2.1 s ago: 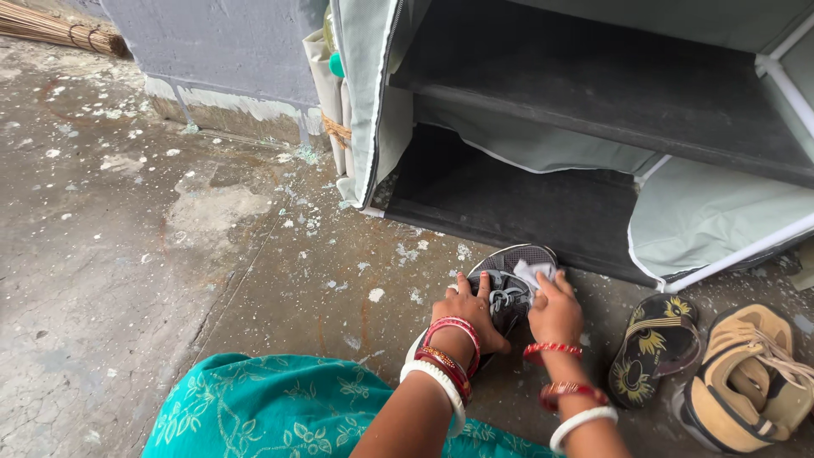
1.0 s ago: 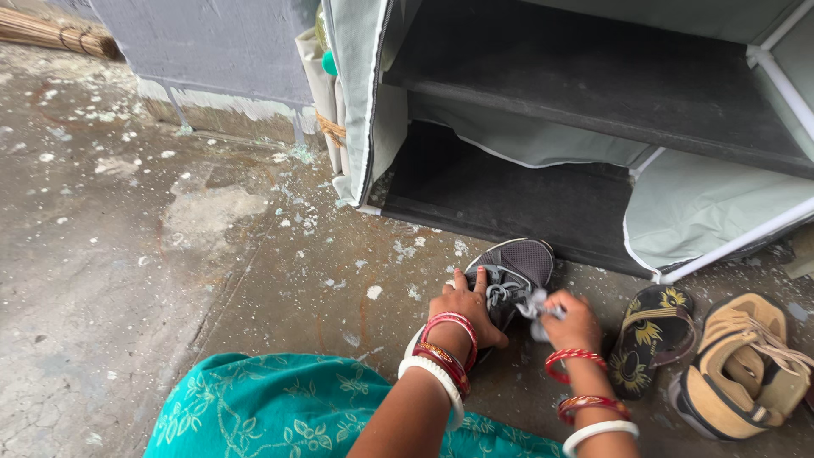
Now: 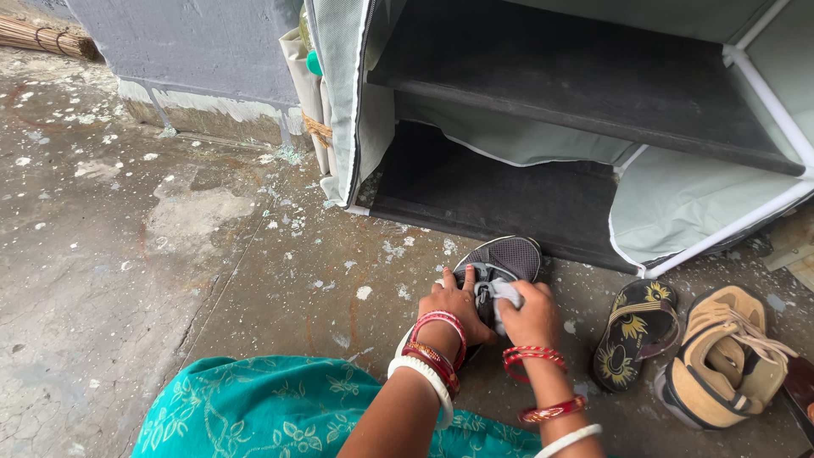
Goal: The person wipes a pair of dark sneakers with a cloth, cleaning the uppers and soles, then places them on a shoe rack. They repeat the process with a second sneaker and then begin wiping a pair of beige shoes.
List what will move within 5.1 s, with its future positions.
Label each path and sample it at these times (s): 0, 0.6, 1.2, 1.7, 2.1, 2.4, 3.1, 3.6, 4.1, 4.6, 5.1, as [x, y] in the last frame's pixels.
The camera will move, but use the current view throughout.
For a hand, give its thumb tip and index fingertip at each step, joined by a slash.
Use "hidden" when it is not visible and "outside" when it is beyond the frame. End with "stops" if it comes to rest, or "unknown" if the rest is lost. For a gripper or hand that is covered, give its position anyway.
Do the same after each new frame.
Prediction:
dark gray sneaker with white sole: [481, 295] [470, 308] [490, 315] [510, 284] [511, 286] [515, 286] [533, 292] [530, 308] [557, 286] [561, 283] [531, 281]
small gray cloth: [504, 296] [490, 296] [551, 286] [554, 260] [561, 254] [561, 267] [583, 252] [600, 270] [638, 242] [660, 240] [618, 260]
left hand: [494, 345]/[465, 262] [480, 373]/[460, 270] [513, 323]/[493, 304] [498, 210]/[488, 236] [503, 204]/[493, 229] [511, 206]/[498, 227] [536, 205]/[527, 236] [540, 189]/[541, 224] [561, 190]/[548, 220] [565, 187]/[550, 209] [545, 174]/[535, 207]
right hand: [500, 297]/[506, 285] [496, 294]/[494, 279] [553, 280]/[540, 258] [560, 277]/[539, 251] [572, 272]/[558, 242] [558, 292]/[540, 259] [608, 258]/[590, 223] [623, 288]/[603, 265] [656, 249]/[646, 230] [676, 248]/[665, 232] [645, 264]/[634, 259]

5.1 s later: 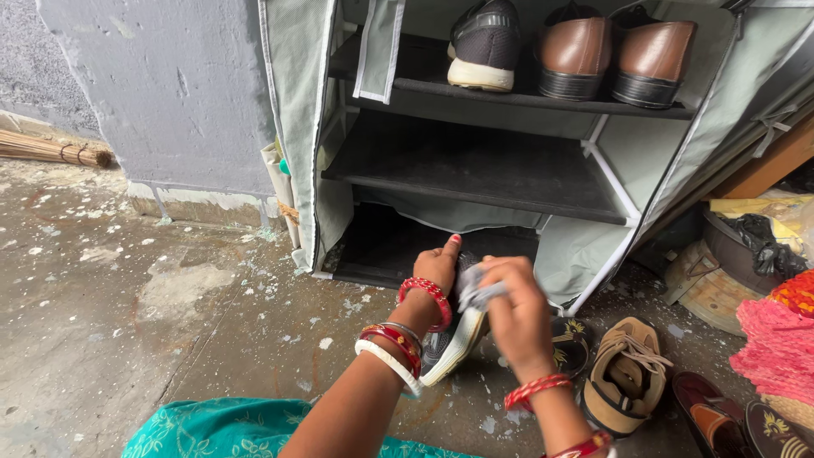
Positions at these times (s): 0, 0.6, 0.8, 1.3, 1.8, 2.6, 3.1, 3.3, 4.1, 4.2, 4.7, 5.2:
dark gray sneaker with white sole: [457, 321] [459, 324] [465, 319] [473, 327] [460, 324] [437, 289] [435, 286] [432, 287] [431, 278] [433, 286] [469, 310] [468, 328]
small gray cloth: [478, 288] [478, 282] [512, 287] [515, 291] [464, 266] [457, 257] [465, 289] [451, 272] [461, 348] [469, 336] [466, 238] [510, 280]
left hand: [456, 237]/[456, 262] [462, 241]/[459, 260] [458, 241]/[459, 263] [475, 253]/[478, 278] [450, 248]/[461, 264] [405, 232]/[421, 243] [401, 235]/[416, 242] [403, 233]/[416, 241] [397, 233]/[411, 248] [398, 234]/[413, 246] [460, 256]/[467, 273] [463, 271]/[475, 292]
right hand: [495, 289]/[487, 286] [501, 286]/[489, 280] [516, 285]/[503, 271] [511, 293]/[493, 274] [482, 266]/[462, 250] [463, 273]/[463, 259] [463, 299]/[473, 287] [457, 282]/[460, 269] [460, 354]/[468, 342] [468, 332]/[477, 322] [479, 232]/[469, 225] [512, 280]/[497, 290]

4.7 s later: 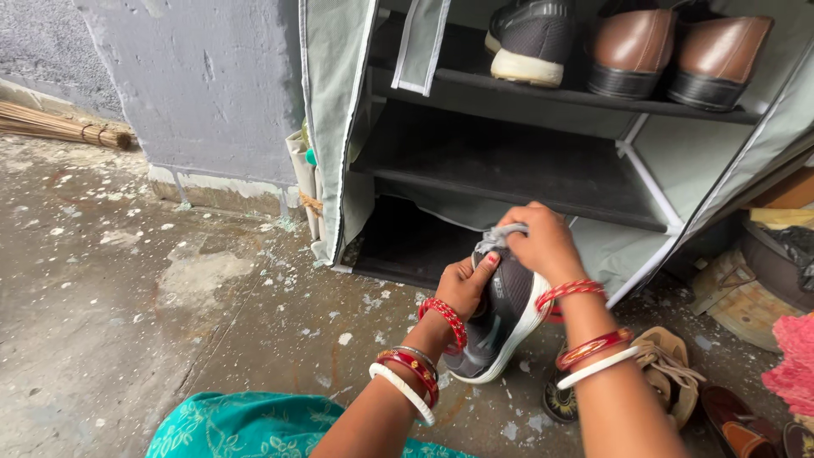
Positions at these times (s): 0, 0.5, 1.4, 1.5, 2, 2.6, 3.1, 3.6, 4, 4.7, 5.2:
dark gray sneaker with white sole: [499, 313] [501, 333] [448, 349] [447, 348] [454, 377] [460, 372] [463, 371] [441, 355] [440, 345] stops
small gray cloth: [499, 239] [543, 285] [508, 320] [503, 319] [463, 332] [523, 337] [536, 343] [519, 349] [464, 335] [505, 336] [490, 318]
left hand: [491, 257]/[498, 275] [498, 274]/[508, 296] [449, 368]/[445, 342] [439, 363]/[428, 311] [433, 370]/[443, 347] [440, 363]/[446, 340] [442, 363]/[444, 345] [421, 355]/[419, 327] [464, 376]/[448, 312] stops
right hand: [513, 234]/[502, 226] [545, 285]/[528, 294] [516, 320]/[507, 308] [513, 320]/[504, 307] [473, 336]/[464, 322] [532, 340]/[518, 331] [540, 342]/[532, 335] [525, 338]/[513, 331] [478, 338]/[468, 329] [510, 332]/[502, 324] [491, 323]/[490, 311]

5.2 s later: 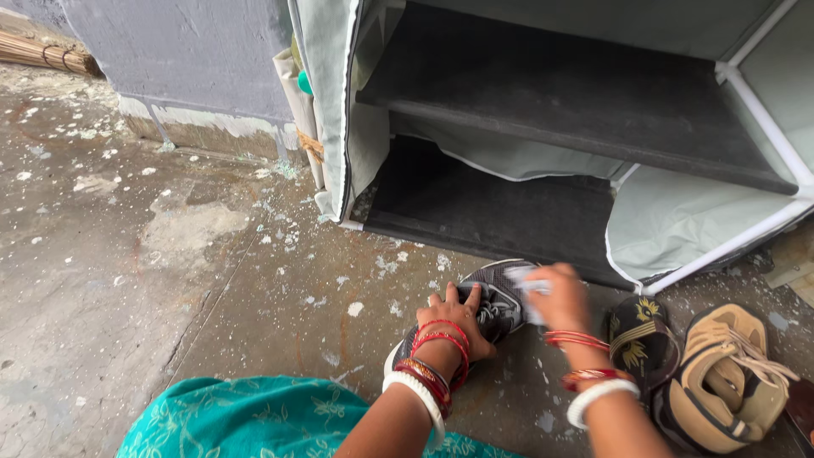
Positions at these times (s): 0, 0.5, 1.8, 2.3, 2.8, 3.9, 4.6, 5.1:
small gray cloth: [528, 289] [502, 270] [570, 318] [577, 328] [571, 319] [572, 279] [548, 268] [472, 283]
right hand: [529, 295]/[528, 282] [514, 278]/[495, 274] [585, 308]/[579, 302] [585, 311]/[584, 304] [563, 315]/[565, 298] [574, 281]/[571, 265] [551, 272]/[546, 263] [492, 291]/[486, 272]

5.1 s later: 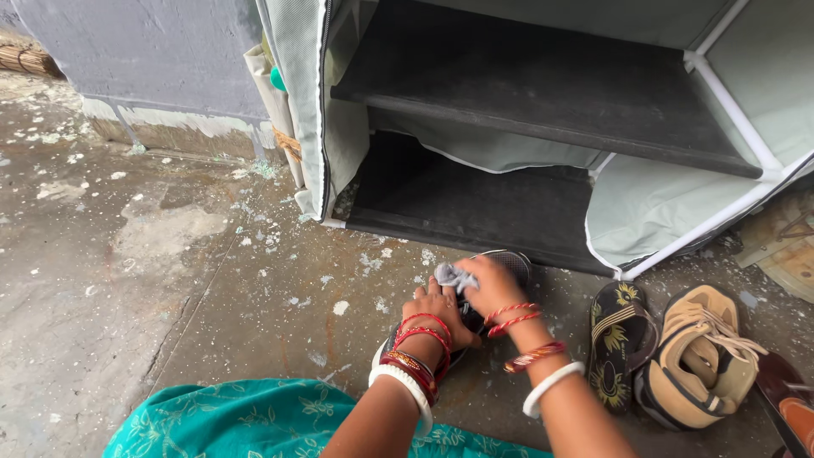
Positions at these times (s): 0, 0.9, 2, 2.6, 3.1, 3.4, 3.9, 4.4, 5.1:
small gray cloth: [454, 276] [508, 299] [493, 299] [532, 272] [496, 287] [509, 250] [554, 275] [467, 294] [434, 277]
left hand: [480, 349]/[445, 273] [478, 372]/[445, 275] [475, 365]/[437, 278] stops
right hand: [474, 283]/[467, 265] [513, 310]/[507, 291] [498, 308]/[496, 285] [544, 273]/[536, 264] [519, 290]/[514, 280] [522, 262]/[516, 245] [564, 283]/[566, 267] [484, 297]/[469, 284] [447, 273]/[429, 269]

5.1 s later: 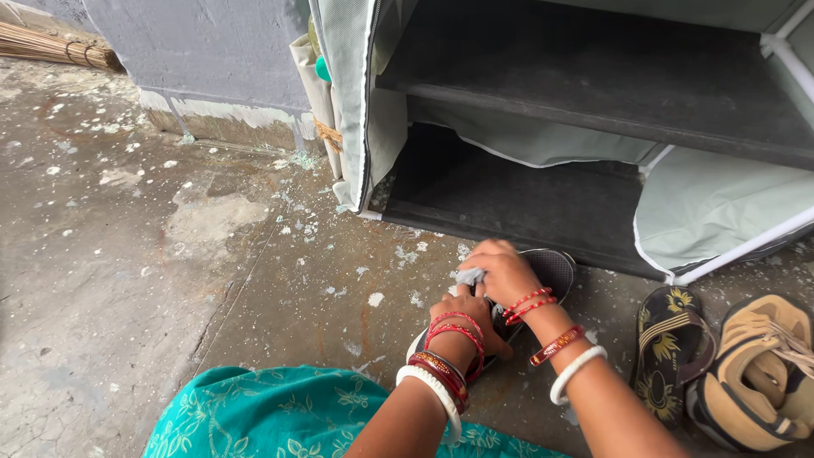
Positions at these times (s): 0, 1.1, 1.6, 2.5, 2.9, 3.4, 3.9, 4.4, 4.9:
dark gray sneaker with white sole: [493, 310] [495, 318] [489, 320] [488, 313] [479, 313] [478, 317] [478, 325] stops
small gray cloth: [471, 276] [536, 319] [526, 353] [490, 327] [495, 327] [560, 323] [550, 316] [527, 329] hidden
left hand: [509, 363]/[475, 287] [497, 349]/[470, 279] [454, 327]/[456, 298] [449, 321]/[451, 307] [456, 327]/[440, 290] [466, 330]/[444, 280] [468, 315]/[461, 285] [484, 326]/[486, 317] [479, 335]/[480, 326]
right hand: [484, 273]/[466, 269] [543, 321]/[535, 310] [528, 356]/[524, 340] [492, 347]/[497, 325] [505, 343]/[508, 322] [567, 336]/[566, 327] [552, 332]/[566, 306] [513, 323]/[513, 307] [497, 326]/[501, 310]

